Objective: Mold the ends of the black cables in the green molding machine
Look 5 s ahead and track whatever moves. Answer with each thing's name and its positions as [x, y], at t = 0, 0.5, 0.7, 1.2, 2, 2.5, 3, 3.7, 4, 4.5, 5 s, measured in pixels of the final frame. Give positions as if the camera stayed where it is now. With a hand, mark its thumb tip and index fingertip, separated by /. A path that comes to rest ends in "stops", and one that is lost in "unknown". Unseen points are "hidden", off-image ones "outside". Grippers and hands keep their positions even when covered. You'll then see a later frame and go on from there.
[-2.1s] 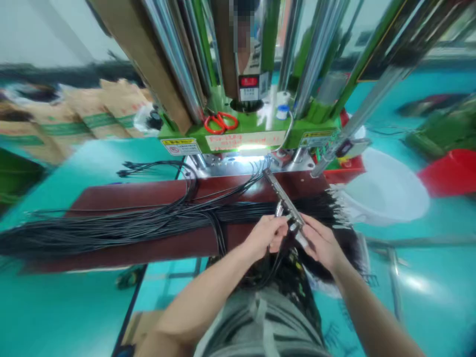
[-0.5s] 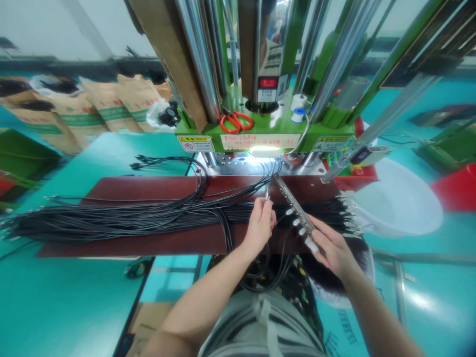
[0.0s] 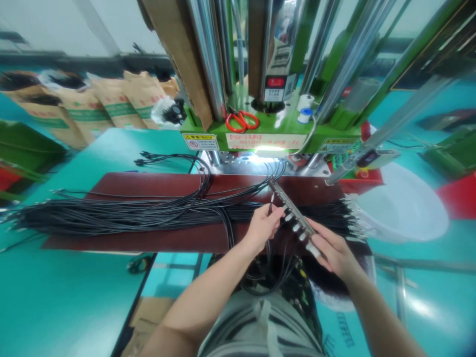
slotted metal fixture bar: [294, 210] [298, 211] [295, 214] [290, 215] [297, 207] [263, 187] [271, 185] stops
bunch of black cables: [284, 240] [284, 238] [282, 240] [282, 241] [290, 236] [271, 209] [276, 206] stops
left hand: [285, 206]/[281, 215] [269, 201]/[268, 195] [265, 201]/[271, 210] [272, 208]/[270, 219] [261, 221]/[264, 211] [229, 193]/[235, 192] [241, 176]/[243, 178] stops
right hand: [311, 235]/[303, 219] [313, 233]/[305, 219] [311, 233]/[303, 219] [308, 235]/[300, 221] [321, 223]/[312, 212] [287, 187]/[287, 186] [292, 177]/[290, 178] [294, 179]/[290, 179] [296, 161]/[292, 161] [261, 128]/[260, 127] unknown

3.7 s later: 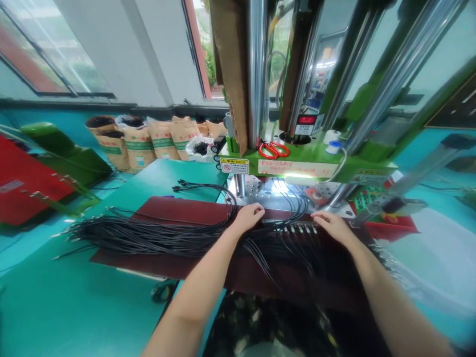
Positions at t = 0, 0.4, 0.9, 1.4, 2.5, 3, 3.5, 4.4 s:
slotted metal fixture bar: hidden hidden hidden hidden hidden hidden [293, 181] [304, 209]
bunch of black cables: [297, 208] [297, 208] [297, 208] [297, 208] [301, 197] [297, 192] [304, 212] [169, 187]
left hand: [263, 211]/[264, 214] [264, 212]/[265, 215] [264, 211]/[265, 214] [263, 211]/[264, 214] [301, 194]/[298, 193] [300, 189]/[302, 187] [313, 203]/[320, 206] [174, 175]/[178, 175]
right hand: [316, 217]/[311, 217] [318, 201]/[313, 200] [284, 168]/[283, 167] unknown

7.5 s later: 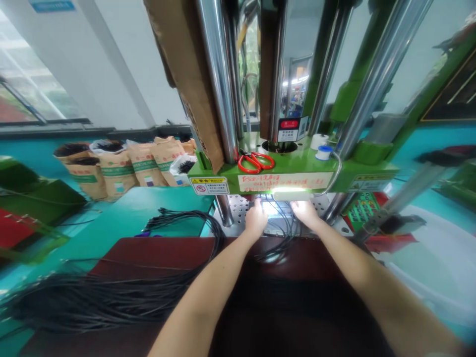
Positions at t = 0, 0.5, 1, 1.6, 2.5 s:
left hand: [264, 210]/[260, 200] [273, 203]/[269, 201] unknown
right hand: [293, 201]/[291, 203] [286, 197]/[285, 196] [288, 199]/[285, 199] [281, 200]/[279, 201] [281, 203]/[279, 199]

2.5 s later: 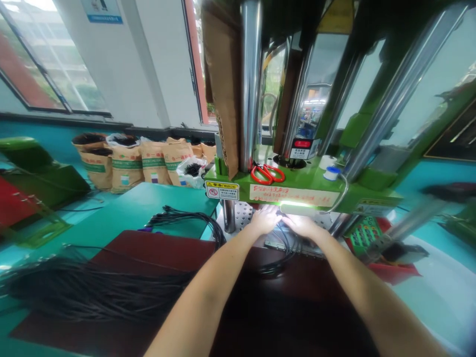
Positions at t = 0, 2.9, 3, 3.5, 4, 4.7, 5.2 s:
bunch of black cables: [286, 244] [288, 256] stops
left hand: [282, 216]/[282, 209] [191, 355]/[184, 343] [190, 352]/[184, 340] [189, 353]/[183, 343] [189, 353]/[183, 340] [189, 356]/[181, 333] outside/[284, 325]
right hand: [285, 216]/[282, 213] outside/[388, 356] outside/[388, 343] outside/[392, 355] outside outside outside

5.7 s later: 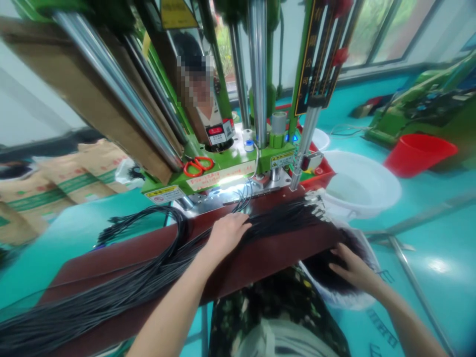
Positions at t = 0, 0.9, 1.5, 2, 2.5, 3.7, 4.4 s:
bunch of black cables: hidden [305, 230] [310, 215] [320, 209] [324, 212] [303, 260] [261, 251]
left hand: [248, 223]/[248, 221] [272, 267]/[269, 266] [317, 221]/[315, 225] [323, 207]/[319, 214] [336, 217]/[329, 223] [308, 234]/[312, 244] [260, 225]/[263, 232]
right hand: [331, 262]/[326, 242] [307, 207]/[294, 201] [316, 212]/[310, 204] [330, 205]/[327, 205] [341, 204]/[320, 199] [281, 243]/[265, 229] [275, 207]/[273, 208]

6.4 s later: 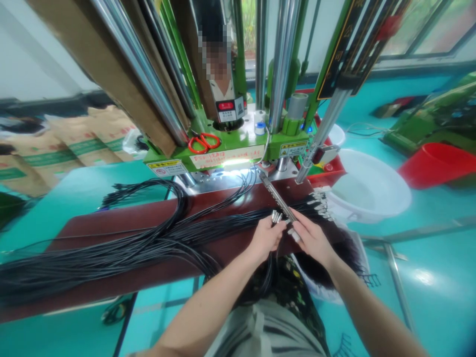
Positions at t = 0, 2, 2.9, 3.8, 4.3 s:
slotted metal fixture bar: [280, 201] [279, 206] [273, 209] stops
left hand: [289, 220]/[282, 226] [273, 211]/[267, 219] [268, 210]/[266, 220] [262, 212]/[264, 216] [262, 210]/[263, 218]

